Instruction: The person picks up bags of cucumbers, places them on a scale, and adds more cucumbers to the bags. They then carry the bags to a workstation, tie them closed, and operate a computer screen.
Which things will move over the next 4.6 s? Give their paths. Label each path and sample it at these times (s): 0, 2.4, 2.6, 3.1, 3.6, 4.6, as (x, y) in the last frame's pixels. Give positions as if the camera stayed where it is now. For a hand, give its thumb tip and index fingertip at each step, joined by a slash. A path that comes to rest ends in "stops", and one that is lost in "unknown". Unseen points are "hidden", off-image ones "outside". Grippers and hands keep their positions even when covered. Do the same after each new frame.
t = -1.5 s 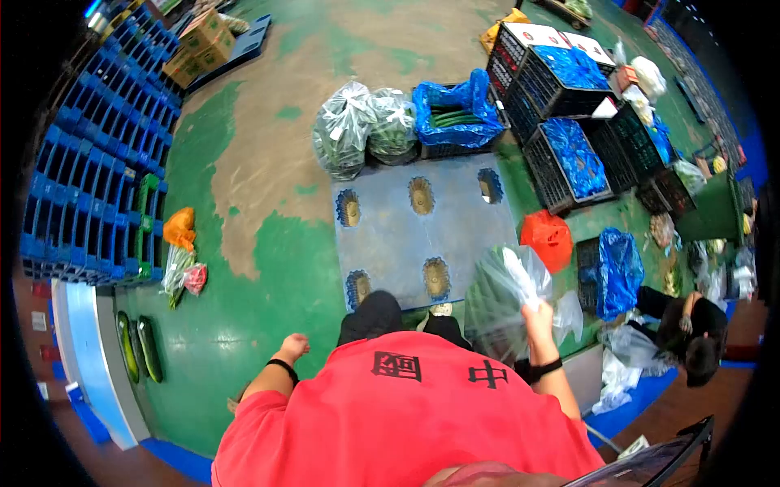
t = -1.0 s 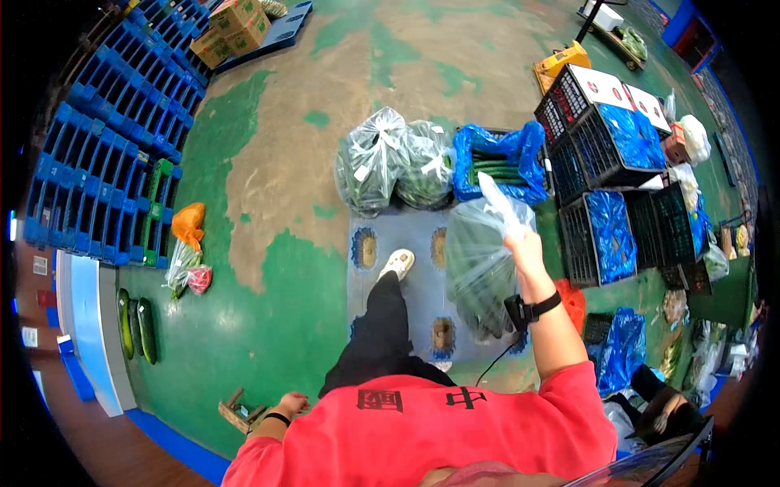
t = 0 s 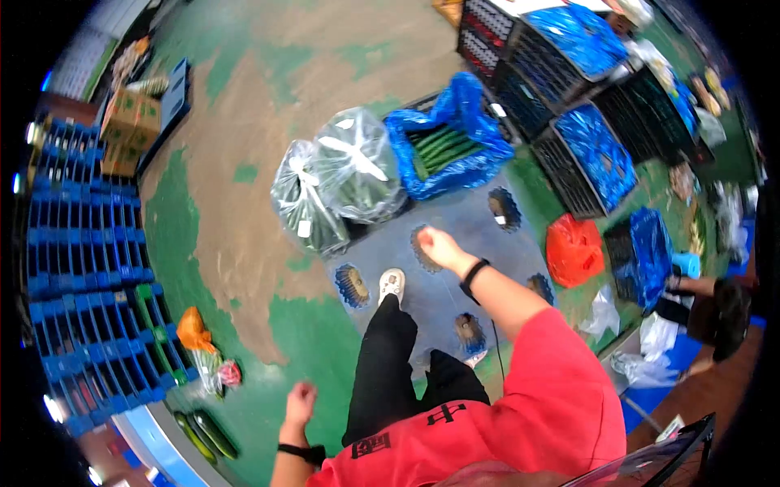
clear plastic bag of cucumbers: hidden (664, 385) (652, 382) (649, 382) (646, 378) (661, 381)
left hand: (316, 390)/(313, 386) (684, 377)/(683, 377) (651, 376)/(651, 366) (643, 352)/(643, 349) (634, 371)/(641, 357) (660, 367)/(658, 368)
right hand: (424, 242)/(423, 233) (664, 387)/(660, 384) (655, 385)/(656, 390) (653, 400)/(653, 400) (649, 401)/(650, 399) (657, 408)/(657, 404)

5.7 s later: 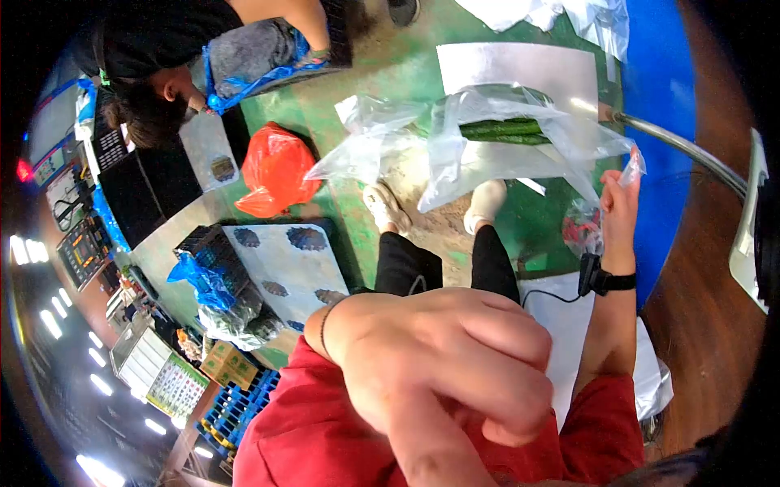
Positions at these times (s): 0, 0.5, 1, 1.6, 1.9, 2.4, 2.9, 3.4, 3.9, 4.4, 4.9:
clear plastic bag of cucumbers: (509, 136) (511, 138) (512, 139) (512, 137) (514, 135) (496, 132) (479, 136) (483, 133) (491, 126) stops
left hand: (454, 485)/outside (502, 441)/(523, 476) (532, 304)/(541, 272) (405, 157)/(393, 118) (418, 155)/(420, 132) (384, 151)/(395, 143) (368, 147)/(383, 143) (367, 147)/(376, 151) (383, 143)/(375, 121) (387, 141)/(364, 103) (386, 142)/(363, 107)

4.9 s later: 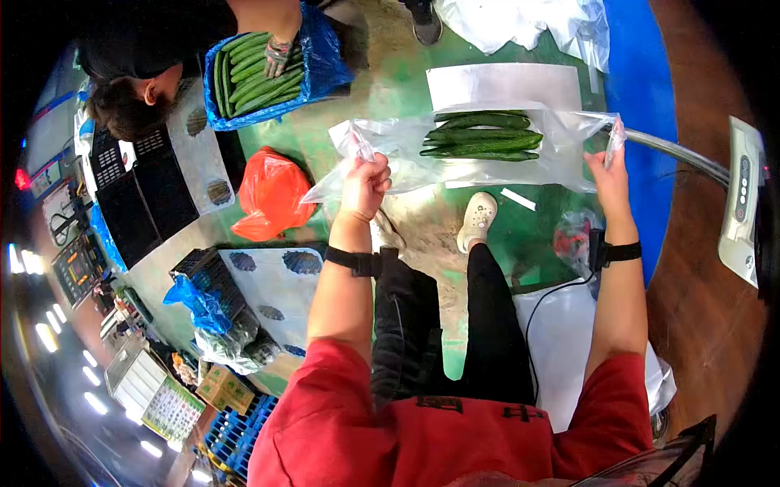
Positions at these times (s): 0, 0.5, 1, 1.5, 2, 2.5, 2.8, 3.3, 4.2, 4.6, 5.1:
clear plastic bag of cucumbers: (483, 141) (478, 141) (469, 141) (469, 141) (476, 141) (486, 138) (489, 138) (489, 138) (503, 171) (510, 172) (492, 165)
left hand: (381, 163)/(358, 130) (382, 162)/(365, 132) (381, 159)/(356, 131) (384, 161)/(357, 129) (382, 159)/(357, 127) (377, 157)/(360, 129) (374, 155)/(371, 149) (370, 137)/(379, 133) (437, 180)/(440, 159) (441, 187)/(435, 170) (448, 196)/(439, 173)
right hand: (588, 153)/(615, 120) (587, 153)/(615, 121) (590, 151)/(610, 125) (591, 150)/(613, 122) (589, 151)/(613, 119) (585, 149)/(611, 115) (584, 149)/(613, 114) (579, 149)/(599, 106) (584, 185)/(585, 173) (577, 185)/(585, 174) (584, 183)/(594, 172)

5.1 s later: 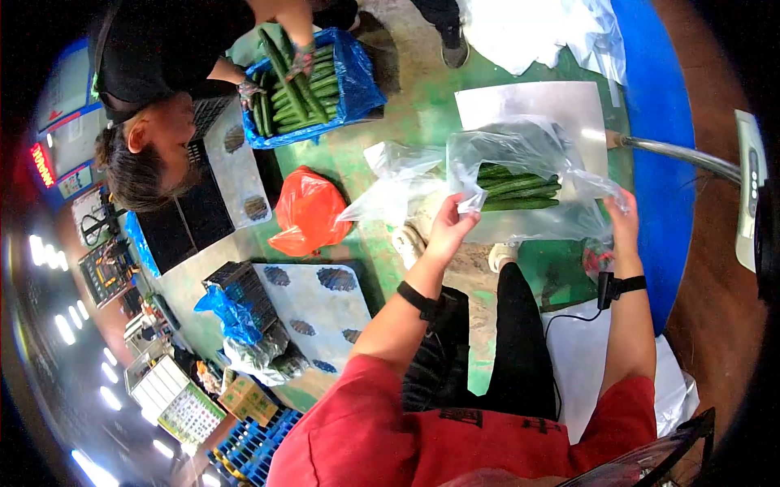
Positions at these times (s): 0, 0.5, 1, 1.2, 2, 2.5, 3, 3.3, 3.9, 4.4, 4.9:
clear plastic bag of cucumbers: (518, 183) (515, 191) (521, 185) (528, 177) (538, 181) (536, 229) outside outside outside outside outside
left hand: (478, 213)/(469, 191) (450, 194)/(457, 184) (439, 197)/(442, 186) (452, 206)/(448, 186) (451, 219)/(431, 201) (442, 263)/(444, 267) outside outside outside outside outside
right hand: (606, 196)/(615, 185) (611, 199)/(619, 189) (626, 198)/(625, 190) (625, 195)/(629, 187) unknown

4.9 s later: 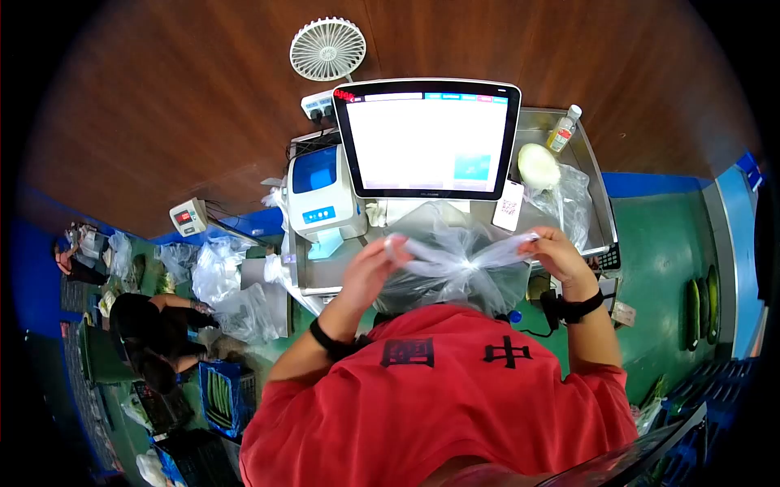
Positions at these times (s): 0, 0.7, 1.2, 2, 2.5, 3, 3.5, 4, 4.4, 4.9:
clear plastic bag of cucumbers: (453, 265) (449, 222) (475, 203) (434, 219) (413, 217) (421, 211) (372, 227) outside outside outside
left hand: (385, 250)/(401, 237) (384, 282)/(391, 286) (318, 230)/(308, 236) (320, 233)/(317, 237) (319, 233)/(322, 236) (329, 222)/(327, 225) (430, 279)/(431, 253) (409, 450)/(406, 449) (493, 485)/(497, 482) outside
right hand: (532, 243)/(520, 239) (507, 245)/(512, 242) (451, 292)/(446, 272) (458, 293)/(460, 279) (458, 290)/(465, 285) (460, 290)/(464, 283) (454, 293)/(459, 285) (450, 341)/(443, 335) (379, 448)/(371, 446) outside

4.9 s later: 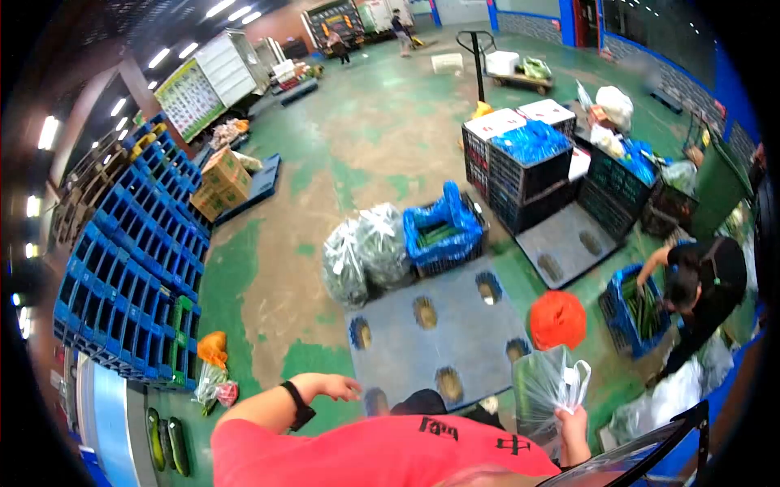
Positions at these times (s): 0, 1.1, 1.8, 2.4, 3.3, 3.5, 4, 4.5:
clear plastic bag of cucumbers: (546, 396) (429, 205) (442, 212) (459, 194) (463, 207) stops
clear plastic bag of cucumbers: (640, 416) (640, 416) (640, 416) (640, 416) (640, 416) (640, 416) (640, 416) (650, 430)
left hand: (358, 397)/(360, 389) (371, 335)/(372, 337) (378, 327)/(380, 328) (381, 292)/(383, 295) (622, 275)/(630, 272) (705, 348)/(710, 352) (673, 398)/(669, 392) (653, 411)/(652, 413)
right hand: (560, 407)/(563, 396) (432, 196)/(432, 194) (441, 187)/(441, 184) (460, 177)/(458, 175) (637, 400)/(635, 396) (681, 442)/(677, 441) unknown

